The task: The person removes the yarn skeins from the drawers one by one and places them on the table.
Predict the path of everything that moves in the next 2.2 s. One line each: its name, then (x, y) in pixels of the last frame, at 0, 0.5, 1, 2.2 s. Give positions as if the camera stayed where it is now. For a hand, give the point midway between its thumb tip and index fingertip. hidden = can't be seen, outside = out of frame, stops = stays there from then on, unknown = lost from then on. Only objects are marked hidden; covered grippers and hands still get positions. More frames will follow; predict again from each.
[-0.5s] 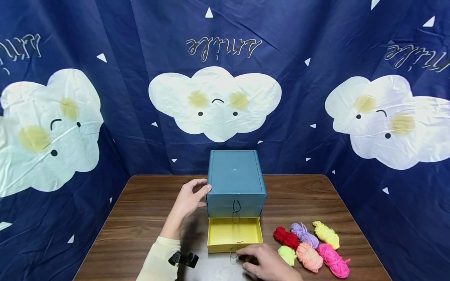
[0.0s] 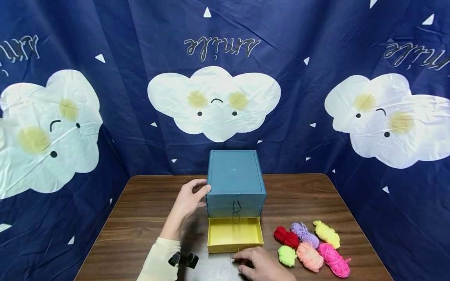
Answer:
yellow drawer: (236, 237) (235, 236) (234, 231) (234, 222)
right hand: (229, 265) (229, 258) (228, 250) (228, 230)

